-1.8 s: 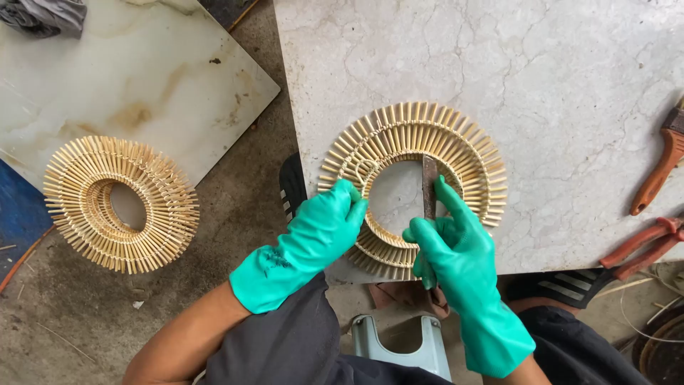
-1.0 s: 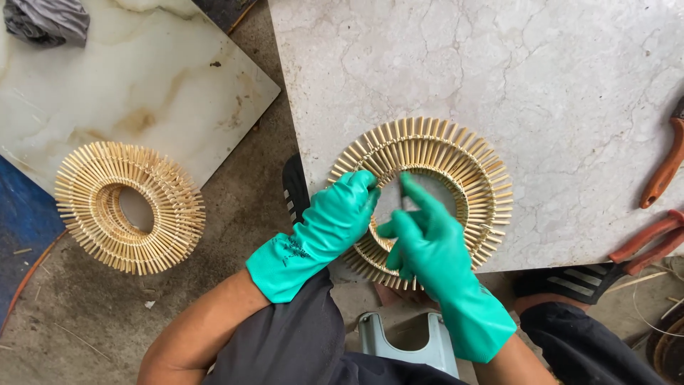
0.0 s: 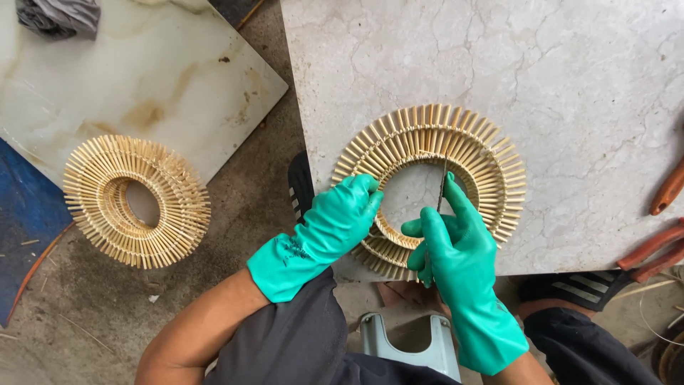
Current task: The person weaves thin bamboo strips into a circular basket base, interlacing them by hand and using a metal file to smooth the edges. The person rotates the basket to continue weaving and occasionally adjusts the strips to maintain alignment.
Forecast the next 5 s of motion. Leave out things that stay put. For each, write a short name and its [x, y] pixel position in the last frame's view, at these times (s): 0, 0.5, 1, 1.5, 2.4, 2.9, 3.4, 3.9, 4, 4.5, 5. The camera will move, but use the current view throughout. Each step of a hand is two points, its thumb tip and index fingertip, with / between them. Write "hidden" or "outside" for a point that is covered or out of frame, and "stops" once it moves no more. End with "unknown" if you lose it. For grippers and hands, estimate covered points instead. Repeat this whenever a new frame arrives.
woven bamboo ring: [427, 194] [428, 194] [417, 189] [430, 203] [434, 207] [427, 203] [433, 201] [434, 209] [439, 214] stops
green-handled metal scraper: [440, 203] [394, 194] [456, 201] [398, 192] [401, 198] [454, 200] [404, 188] [465, 206] [467, 207] [424, 197] [440, 191]
green rubber glove: [465, 276] [437, 259] [485, 280] [440, 262] [446, 270] [481, 286] [435, 261] [495, 294] [498, 297] [464, 280] [461, 273]
left hand: [379, 195]/[369, 189] [378, 197]/[368, 192] [378, 189]/[363, 184] [384, 198]/[377, 189] [390, 197]/[384, 189] [383, 180]/[387, 165] [383, 205]/[377, 190] [394, 194]/[387, 183] [393, 208]/[388, 197] stops
right hand: [427, 216]/[448, 183] [386, 207]/[397, 172] [444, 218]/[465, 181] [390, 210]/[406, 172] [396, 216]/[409, 180] [448, 223]/[463, 190] [393, 204]/[412, 171] [461, 223]/[472, 189] [462, 226]/[474, 196] [418, 214]/[432, 183] [433, 204]/[454, 176]

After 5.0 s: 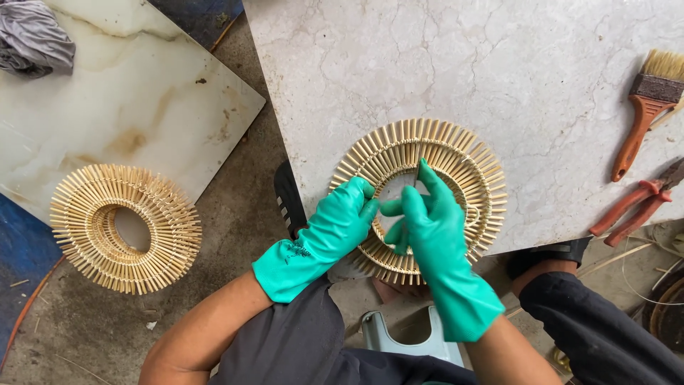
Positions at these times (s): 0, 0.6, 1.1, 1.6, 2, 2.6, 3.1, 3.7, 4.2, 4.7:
woven bamboo ring: [417, 201] [411, 191] [415, 200] [404, 213] [401, 213] [406, 260] outside outside [396, 361] [399, 370]
green-handled metal scraper: [417, 182] [407, 200] [405, 179] [522, 159] [538, 139] stops
green rubber glove: [442, 253] [448, 276] [422, 251] [540, 234] [519, 246] [424, 299] outside [553, 376] [534, 361] [537, 376]
left hand: [376, 203]/[368, 192] [364, 209]/[357, 202] [376, 201]/[369, 189] [362, 210]/[356, 206] [340, 175]/[328, 152] [205, 282]/[183, 266] outside outside/[316, 380] [288, 358]/[291, 337] [296, 360]/[296, 332]
right hand: [408, 191]/[426, 164] [401, 221]/[413, 184] [387, 191]/[410, 164] [502, 180]/[538, 140] [474, 180]/[477, 167] [369, 280]/[379, 275] [533, 357]/[506, 335] [520, 319]/[490, 302] [484, 299]/[480, 290] [489, 313]/[486, 305]

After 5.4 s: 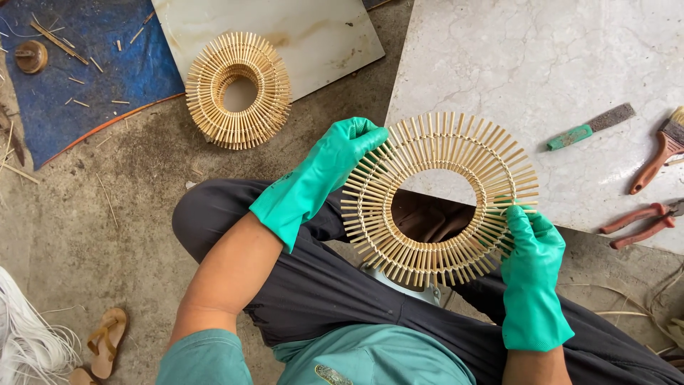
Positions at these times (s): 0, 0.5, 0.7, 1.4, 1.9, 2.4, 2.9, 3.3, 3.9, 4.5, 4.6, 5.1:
woven bamboo ring: [438, 200] [446, 246] [441, 259] [447, 245] [441, 190] [451, 247] [488, 179] [471, 171] stops
green rubber glove: [532, 278] [552, 295] [551, 300] [573, 297] [536, 288] [594, 289] [676, 218] [514, 273] [457, 255] [469, 321] [459, 312] [443, 294]
left hand: [384, 134]/[383, 143] [388, 136]/[421, 155] [392, 147]/[423, 171] [388, 158]/[399, 160] [361, 135]/[374, 135] [382, 149]/[431, 160] [438, 126]/[451, 116] [416, 135]/[423, 129] [458, 188]/[455, 182] [480, 238]/[459, 242] [469, 222]/[455, 234] [468, 192]/[471, 201]
right hand: [515, 212]/[513, 211] [536, 227]/[530, 222] [524, 232]/[517, 226] [557, 223]/[536, 216] [530, 227]/[518, 216] [567, 249]/[555, 237] [671, 155]/[683, 142] [555, 231]/[548, 214] [488, 253]/[483, 210] outside/[535, 336] [498, 371]/[505, 311] [481, 286]/[486, 241]

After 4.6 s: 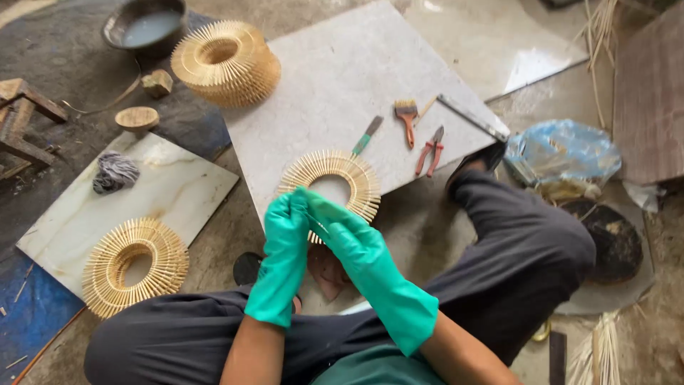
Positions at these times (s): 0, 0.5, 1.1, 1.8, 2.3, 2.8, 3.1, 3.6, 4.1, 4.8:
woven bamboo ring: [329, 195] [329, 195] [329, 195] [329, 195] [329, 195] [331, 192] [322, 209] [321, 199] [324, 192] [324, 195]
green rubber glove: [374, 269] [375, 285] [397, 296] [414, 295] [308, 301] [328, 281] stops
left hand: [307, 198]/[312, 213] [308, 191]/[319, 197] [314, 215]/[316, 215] [320, 206]/[324, 220] [241, 221]/[238, 238] [258, 217]/[241, 207] [283, 216]/[279, 209] [290, 218]/[288, 207] [293, 207]/[288, 192] [280, 200]/[280, 196]
right hand: [334, 229]/[320, 203] [333, 220]/[323, 200] [325, 226]/[320, 217] [310, 234]/[300, 234] [403, 253]/[396, 255] [299, 206]/[310, 187] [301, 225]/[303, 206] [295, 202]/[293, 191] [308, 196]/[310, 195] [305, 189]/[305, 191]

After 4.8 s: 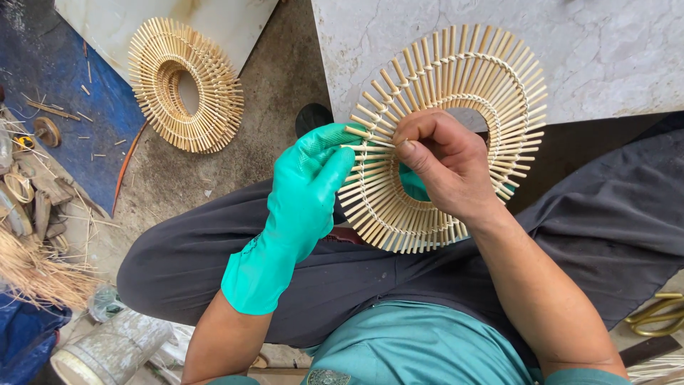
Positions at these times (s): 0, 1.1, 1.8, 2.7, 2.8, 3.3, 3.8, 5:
woven bamboo ring: [442, 139] [449, 159] [539, 209] [548, 219] [547, 221] [547, 216] [545, 215] [547, 210]
left hand: [348, 154]/[352, 130] [377, 184]/[386, 164] [505, 282]/[515, 236] [512, 293]/[522, 256] [513, 295]/[523, 260] [512, 296]/[527, 269] [516, 292]/[526, 266] [512, 291]/[529, 259]
right hand: [402, 149]/[402, 147] [405, 196]/[412, 186] [550, 280]/[550, 260] [549, 297]/[550, 282] [546, 295]/[547, 287] [545, 297]/[551, 283] [547, 297]/[552, 268] [538, 291]/[548, 278]

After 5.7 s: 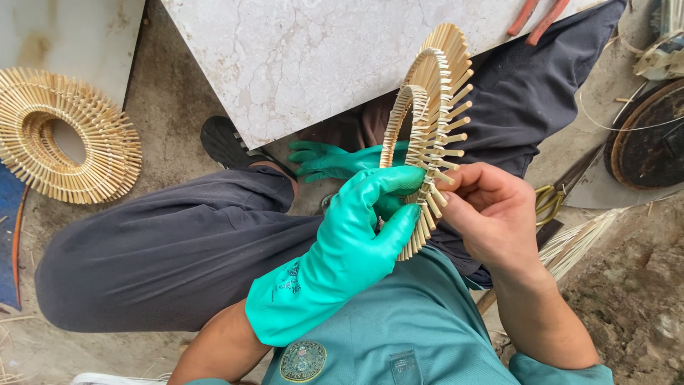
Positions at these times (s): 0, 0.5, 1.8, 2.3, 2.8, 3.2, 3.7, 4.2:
woven bamboo ring: [427, 139] [417, 138] [423, 142] [422, 142] [422, 142] [422, 142] [406, 148] [344, 120]
left hand: [411, 213]/[413, 178] [400, 208]/[401, 175] [409, 207]/[411, 172] [407, 207]/[408, 168] [407, 208]/[409, 169] [409, 209]/[411, 172] [389, 199]/[389, 158] [355, 166]/[322, 114]
right hand: [443, 195]/[441, 183] [434, 192]/[435, 177] [439, 198]/[442, 175] [439, 199]/[439, 182] [436, 197]/[438, 185] [438, 200]/[441, 189] [425, 184]/[424, 175] [380, 130]/[370, 120]

